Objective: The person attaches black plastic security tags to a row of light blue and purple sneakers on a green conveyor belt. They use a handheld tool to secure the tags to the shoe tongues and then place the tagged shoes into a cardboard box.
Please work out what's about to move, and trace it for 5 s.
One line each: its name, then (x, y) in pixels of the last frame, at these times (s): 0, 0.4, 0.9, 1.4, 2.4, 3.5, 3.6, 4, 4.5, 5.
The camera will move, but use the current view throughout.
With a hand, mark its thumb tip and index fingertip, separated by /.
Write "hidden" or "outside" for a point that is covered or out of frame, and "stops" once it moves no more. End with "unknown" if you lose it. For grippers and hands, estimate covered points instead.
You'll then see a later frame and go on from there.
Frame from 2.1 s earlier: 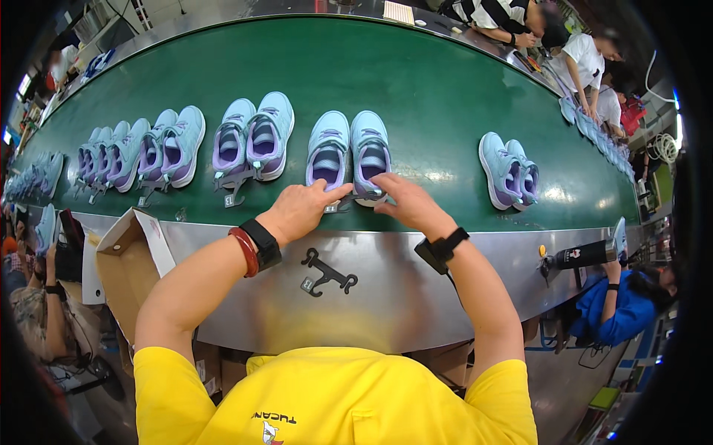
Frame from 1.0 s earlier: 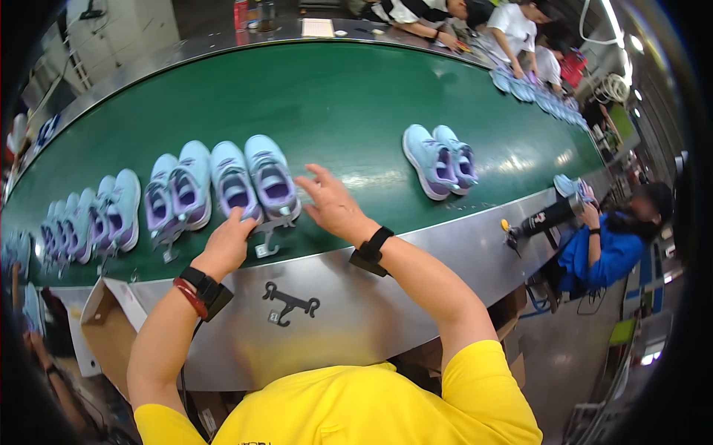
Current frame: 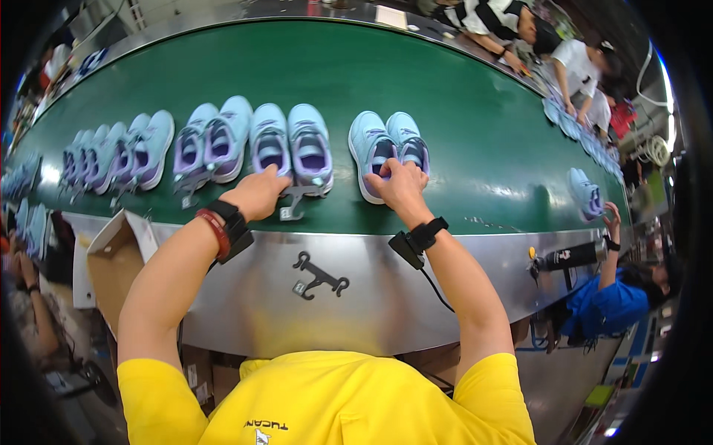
light blue and purple sneaker: (371, 154) (364, 158) (365, 156) (363, 149) (362, 155) (352, 152) (355, 158) stops
light blue and purple sneaker: (408, 146) (400, 157) (400, 157) (400, 157) (402, 156) (397, 161) stops
black plastic shoe hanger tag: (320, 276) (323, 274) (356, 250) (385, 220) (381, 204) (389, 211) (385, 206) stops
white cardboard shoebox: (120, 261) (120, 261) (120, 261) (120, 261) (120, 261) (120, 261) (120, 261) (120, 261) (183, 286) (279, 147)
left hand: (266, 198)/(282, 187) (262, 194)/(282, 179) (352, 188)/(371, 173) (356, 195)/(360, 190) (351, 206)/(364, 198) (358, 218)/(378, 197) (354, 231)/(378, 202) (295, 275)/(291, 241) (254, 309)/(231, 279) (305, 257)/(304, 237)
right hand: (371, 179)/(387, 172) (338, 278)/(339, 261) (367, 263)/(367, 251) (391, 232)/(390, 212) (413, 190)/(413, 169) (410, 204)/(406, 178) (417, 213)/(417, 186) (442, 229)/(441, 216) (449, 235)/(449, 226) (450, 243)/(456, 228)

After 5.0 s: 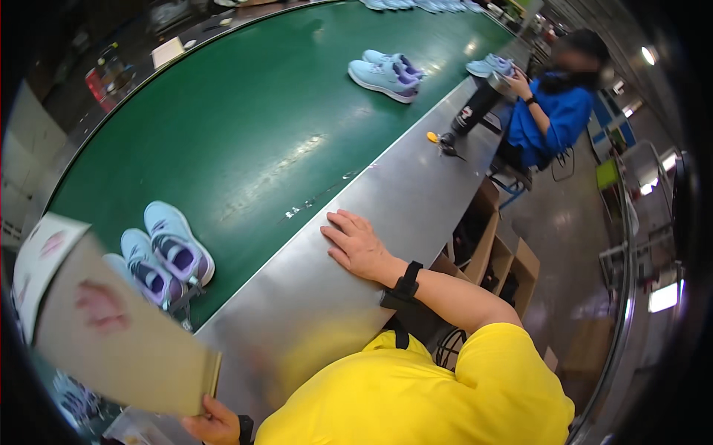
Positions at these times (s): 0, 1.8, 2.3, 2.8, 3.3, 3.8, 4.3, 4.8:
white cardboard shoebox: (111, 317) (285, 297) (319, 291) (457, 261) (506, 274) (489, 277) (486, 281) (490, 283)
left hand: (197, 399)/(174, 396) (231, 298)/(233, 297) (261, 307)/(266, 300) (422, 277)/(418, 267) (490, 275)/(486, 267) (477, 275)/(476, 265) (478, 277)/(475, 269) (481, 278)/(480, 271)
right hand: (333, 249)/(326, 228) (348, 273)/(353, 245) (346, 263)/(351, 242) (459, 286)/(463, 275) (500, 333)/(507, 331) (495, 325)/(508, 327) (503, 307)/(506, 318) (517, 309)/(517, 310)

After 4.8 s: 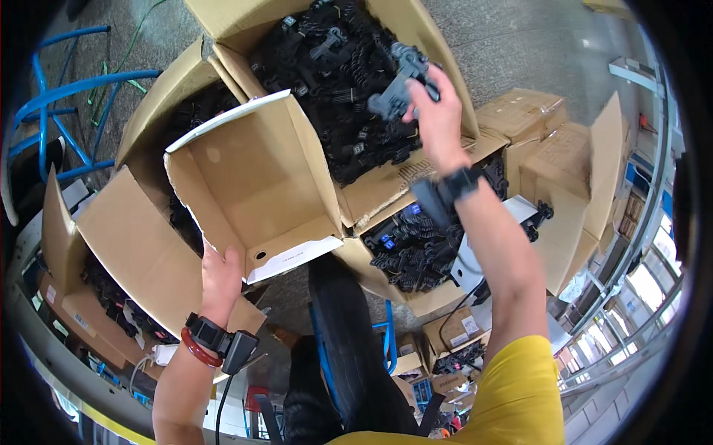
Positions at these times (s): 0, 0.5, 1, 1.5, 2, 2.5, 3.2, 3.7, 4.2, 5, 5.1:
white cardboard shoebox: (254, 187) (247, 194) (247, 200) (253, 197) (253, 184) (250, 196) (251, 197) (255, 197) (255, 196) (256, 203) (256, 203)
bundle of black hanger tags: (399, 83) (266, 228) (291, 212) (294, 207) (288, 194) (301, 207) (303, 212) (309, 207) (310, 205) (312, 215) (312, 216)
bundle of black hanger tags: hidden hidden (376, 83) (385, 116) (238, 183) (236, 185) (235, 183) (239, 181) (238, 175) (235, 183) (236, 182)
bundle of black hanger tags: hidden hidden hidden hidden hidden (400, 130) (272, 231) (273, 234) (281, 247) (274, 258) (274, 258)
bundle of black hanger tags: hidden hidden hidden hidden hidden hidden (373, 107) (369, 103) (266, 209) (257, 221) (258, 222)
bundle of black hanger tags: hidden hidden hidden hidden hidden hidden hidden hidden hidden (372, 40) (333, 26)
left hand: (226, 249)/(213, 222) (222, 256)/(211, 231) (225, 261)/(216, 240) (230, 261)/(213, 233) (233, 256)/(221, 233) (228, 257)/(214, 232) (232, 258)/(216, 235) (237, 256)/(227, 240) (239, 258)/(230, 235) (239, 261)/(233, 242) (241, 262)/(234, 242)
right hand: (402, 87)/(411, 70) (375, 125)/(379, 71) (371, 113)/(375, 70) (381, 117)/(398, 87) (281, 259)/(266, 212) (385, 137)/(408, 119) (360, 121)/(354, 85) (377, 124)/(386, 92) (315, 226)/(324, 153) (363, 66)/(401, 26) (341, 51)/(352, 8)

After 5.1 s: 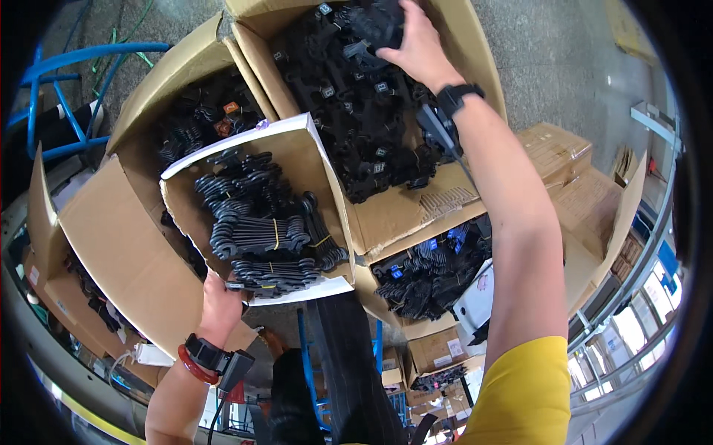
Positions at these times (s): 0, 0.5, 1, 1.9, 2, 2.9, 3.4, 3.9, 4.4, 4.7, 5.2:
white cardboard shoebox: (260, 211) (266, 212) (270, 209) (256, 203) (254, 203) (279, 270) (239, 418) outside (284, 440) outside outside
bundle of black hanger tags: (239, 186) (248, 185) (249, 178) (226, 201) (226, 203) hidden hidden hidden hidden hidden hidden
bundle of black hanger tags: (260, 234) (269, 232) (272, 225) hidden hidden hidden hidden hidden hidden hidden hidden
bundle of black hanger tags: (377, 24) (393, 34) (399, 34) hidden hidden hidden hidden hidden hidden hidden hidden
bundle of black hanger tags: hidden hidden (388, 76) (291, 171) (290, 170) (356, 208) outside (220, 442) (266, 439) outside outside
bundle of black hanger tags: hidden hidden hidden (386, 141) (373, 139) (216, 388) (221, 430) outside hidden hidden hidden
left hand: (237, 275)/(231, 252) (240, 273)/(232, 253) (242, 270)/(232, 242) (230, 266)/(224, 240) (231, 269)/(225, 242) (246, 358)/(229, 318) outside/(219, 431) outside outside outside outside
right hand: (379, 55)/(399, 8) (388, 71)/(367, 27) (396, 111)/(403, 77) (396, 147)/(396, 119) (380, 148)/(383, 119) (265, 427)/(277, 406) outside outside (239, 416)/(231, 406) (228, 390)/(225, 381) (251, 409)/(253, 403)

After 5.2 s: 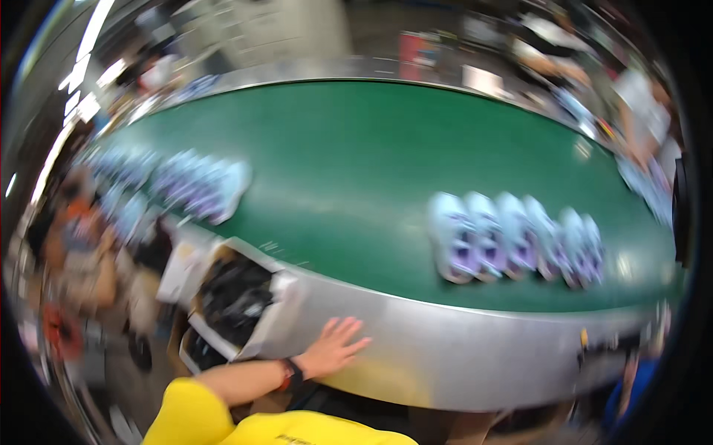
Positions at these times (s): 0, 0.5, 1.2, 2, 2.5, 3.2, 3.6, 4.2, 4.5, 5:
bundle of black hanger tags: (262, 304) (262, 304) (262, 304) (262, 304) (253, 278) (330, 270) (377, 314) (428, 343) (438, 352) (426, 349)
left hand: (350, 357)/(368, 340) (333, 358)/(345, 340) (342, 369)/(353, 353) (373, 366)/(386, 347) (353, 353)/(350, 350) (337, 333)/(353, 320) (369, 334)/(390, 332) (433, 371)/(440, 361) (441, 380)/(442, 360) (435, 365)/(446, 356)
right hand: (428, 437)/(429, 439) outside (417, 438)/(415, 442) (440, 427)/(444, 426) (265, 321)/(268, 291) (341, 311)/(360, 289) (393, 371)/(400, 363) (451, 376)/(457, 366) (454, 380)/(459, 354) (453, 388)/(464, 375)

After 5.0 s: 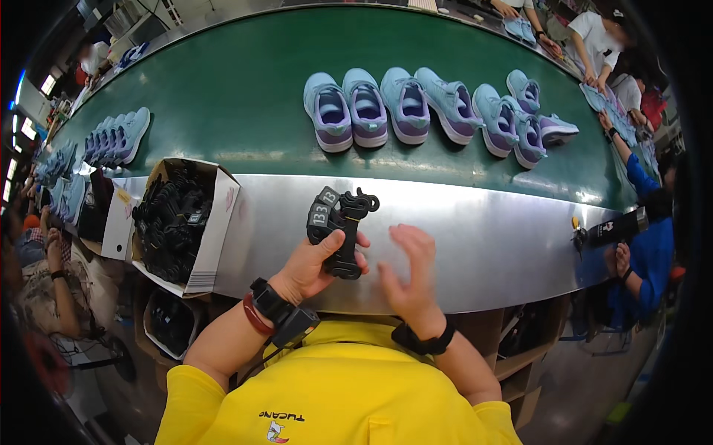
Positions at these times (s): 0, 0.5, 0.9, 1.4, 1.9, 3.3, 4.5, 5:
light blue and purple sneaker: (328, 111) (328, 111) (328, 111) (328, 111) (328, 111) (328, 111) (303, 114) (312, 105)
bundle of black hanger tags: (340, 228) (378, 227) (362, 253) (362, 281) (322, 241) (472, 234) (422, 260) (422, 260)
black plastic shoe hanger tag: hidden hidden hidden hidden hidden hidden (350, 177) (342, 190)
left hand: (338, 228)/(358, 224) (377, 232)/(395, 239) (363, 271)/(366, 270) (364, 314)/(364, 288) (348, 273)/(362, 271) (476, 267)/(474, 213) (316, 163)/(315, 157) (313, 157)/(310, 159)
right hand: (377, 266)/(381, 239) (394, 250)/(401, 229) (383, 268)/(385, 264) (386, 258)/(375, 253) (446, 276)/(440, 283) (486, 232)/(469, 220) (352, 168)/(344, 177) (345, 178)/(336, 193)

